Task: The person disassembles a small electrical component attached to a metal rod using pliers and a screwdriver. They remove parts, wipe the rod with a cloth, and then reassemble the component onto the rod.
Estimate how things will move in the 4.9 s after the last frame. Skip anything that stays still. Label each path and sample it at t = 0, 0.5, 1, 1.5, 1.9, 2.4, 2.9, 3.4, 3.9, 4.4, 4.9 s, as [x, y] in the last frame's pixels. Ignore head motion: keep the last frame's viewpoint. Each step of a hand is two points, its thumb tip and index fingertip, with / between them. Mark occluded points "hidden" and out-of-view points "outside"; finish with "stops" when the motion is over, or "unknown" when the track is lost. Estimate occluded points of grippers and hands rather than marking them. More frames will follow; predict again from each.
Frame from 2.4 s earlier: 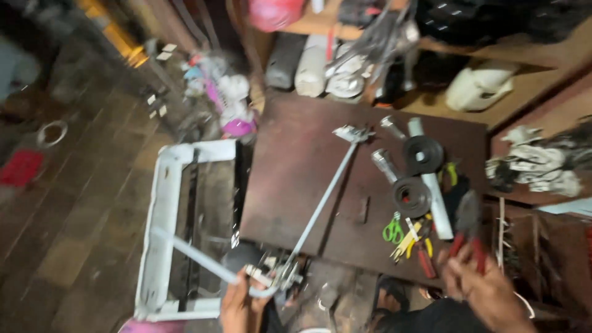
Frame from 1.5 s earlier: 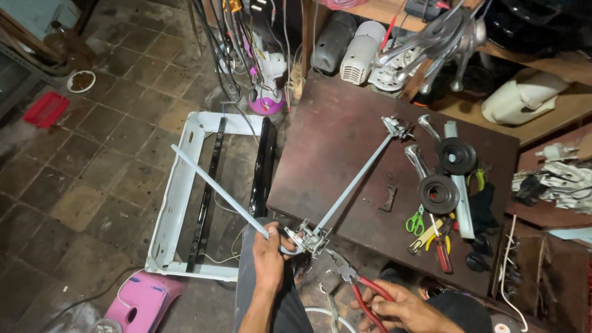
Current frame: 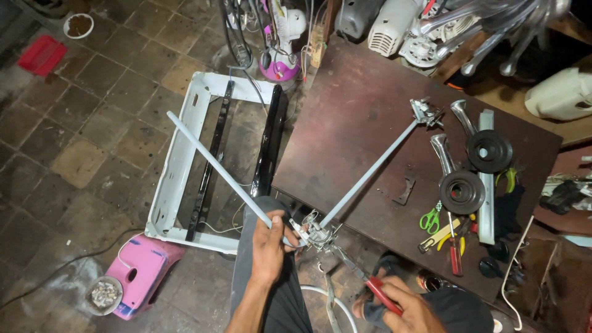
bent grey metal rod with valve fittings: [363, 180] [365, 177] [368, 172] [371, 171] [372, 171] [373, 169] [382, 169] [426, 159] [429, 145] [482, 66] [405, 62]
red-handled pliers: [370, 281] [375, 281] [382, 284] [380, 282] [378, 281] [378, 280] [394, 278] [471, 227] [550, 168] outside [571, 69]
left hand: [277, 217]/[283, 214] [283, 221]/[290, 215] [287, 218]/[294, 212] [284, 215]/[293, 208] [283, 213]/[290, 207] [284, 212]/[292, 206] [292, 212]/[299, 203] [330, 176]/[325, 157] [391, 102]/[388, 97] outside outside
right hand: [381, 308]/[373, 300] [394, 311]/[378, 295] [402, 314]/[382, 306] [399, 310]/[382, 296] [396, 308]/[380, 294] [397, 306]/[380, 291] [408, 308]/[404, 313] [508, 269]/[488, 276] [587, 216]/[565, 223] outside outside/[564, 127]

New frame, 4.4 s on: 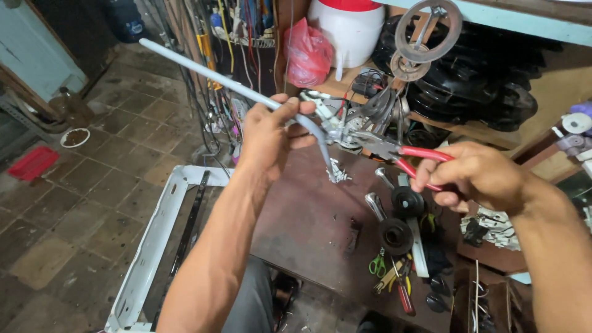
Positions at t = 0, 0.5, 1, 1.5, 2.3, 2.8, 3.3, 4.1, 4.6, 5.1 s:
bent grey metal rod with valve fittings: [320, 139] [291, 140] [287, 145] [287, 159] [298, 225] [310, 241] [314, 231] [308, 232] [307, 228] [297, 227]
red-handled pliers: [400, 154] [359, 138] [349, 141] [342, 167] [320, 314] [370, 263] stops
red-handled screwdriver: [402, 290] [402, 290] [402, 290] [402, 290] [402, 290] [402, 290] [397, 272] [374, 303] [294, 278] [280, 282]
left hand: [298, 101]/[292, 101] [251, 93]/[254, 102] [244, 96]/[247, 105] [243, 120]/[247, 122] [219, 273]/[218, 258] [246, 312]/[239, 302] [257, 297]/[251, 290] [262, 295]/[265, 296] [250, 299]/[248, 324] [257, 293]/[240, 266]
right hand: [432, 183]/[420, 189] [381, 153]/[371, 164] [366, 157]/[357, 164] [362, 184]/[354, 193] outside/[321, 331] [361, 277]/[371, 272] [382, 289]/[389, 277] [376, 302]/[373, 293] [279, 277]/[280, 272] [266, 278]/[265, 271]

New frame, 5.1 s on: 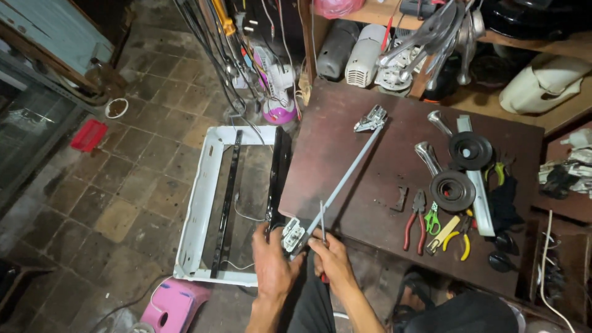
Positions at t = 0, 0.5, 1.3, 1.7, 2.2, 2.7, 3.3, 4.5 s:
bent grey metal rod with valve fittings: [339, 186] [336, 179] [338, 181] [343, 174] [339, 160] [307, 152] [295, 152] [290, 151]
red-handled pliers: [416, 219] [416, 219] [416, 219] [416, 219] [420, 206] [414, 213] [270, 227] [260, 227]
red-handled screwdriver: [324, 240] [323, 261] [320, 258] [384, 225] stops
left hand: [301, 254]/[282, 228] [296, 242]/[287, 219] [300, 243]/[294, 231] [300, 232]/[291, 224] [285, 197]/[284, 210] [253, 165]/[258, 197] [245, 163]/[244, 179] [243, 161]/[244, 187]
right hand: [309, 239]/[308, 231] [327, 274]/[324, 255] [326, 267]/[320, 254] [382, 241]/[382, 222] [401, 227]/[425, 215] [406, 225]/[399, 221] [269, 241]/[261, 232] [253, 244]/[242, 236]

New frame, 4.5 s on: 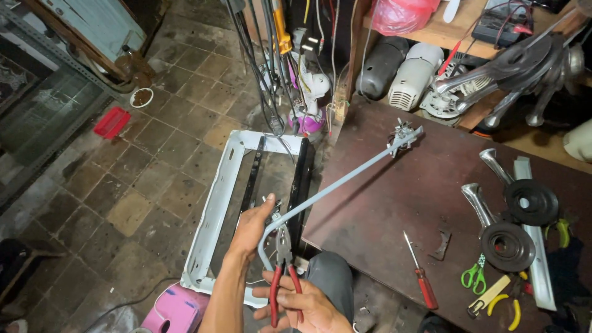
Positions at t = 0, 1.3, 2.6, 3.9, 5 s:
bent grey metal rod with valve fittings: [328, 190] [337, 181] [352, 195] hidden [306, 288]
red-handled pliers: [284, 270] [299, 254] hidden outside [422, 332]
left hand: [274, 195]/[271, 223] [288, 186]/[278, 217] [275, 203]/[268, 226] unknown
right hand: [276, 294]/[263, 277] [285, 283]/[301, 292] unknown

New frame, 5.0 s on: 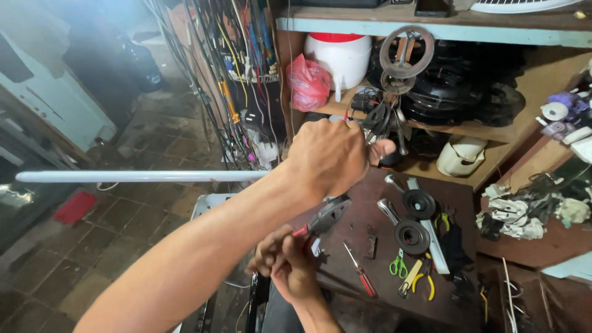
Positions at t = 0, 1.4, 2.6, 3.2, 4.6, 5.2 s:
bent grey metal rod with valve fittings: [245, 176] [328, 227] [334, 153] [334, 151] [316, 158] [313, 217]
red-handled pliers: [313, 228] [411, 244] [412, 251] [425, 250] [464, 266] [402, 271]
left hand: [379, 140]/[340, 167] [431, 171]/[376, 173] [448, 188]/[408, 183] [444, 183]/[408, 180] [405, 266]/[410, 199] [303, 204]/[309, 175]
right hand: [287, 242]/[273, 250] [442, 292]/[408, 266] [408, 265]/[405, 255] [423, 261]/[415, 258] [473, 286]/[484, 295] [400, 285]/[406, 286]

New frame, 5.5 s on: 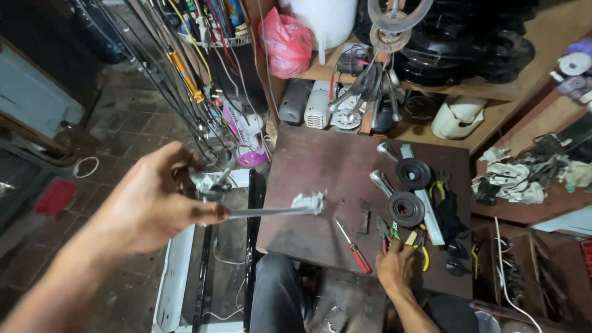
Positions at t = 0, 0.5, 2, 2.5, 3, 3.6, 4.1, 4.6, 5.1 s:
bent grey metal rod with valve fittings: [264, 213] [285, 222] [283, 250] [283, 251] [285, 249] [284, 246] [285, 249] stops
red-handled screwdriver: [353, 246] [351, 244] outside outside outside outside outside [303, 331] outside
left hand: [229, 217]/[208, 172] [269, 274]/[236, 265] [237, 310]/[238, 306] [239, 310]/[238, 308] [241, 310]/[249, 312] [244, 308]/[250, 308] stops
right hand: [380, 255]/[394, 243] [355, 261]/[364, 250] outside outside outside outside/[300, 328] outside/[296, 332] outside/[298, 327] outside/[292, 328]

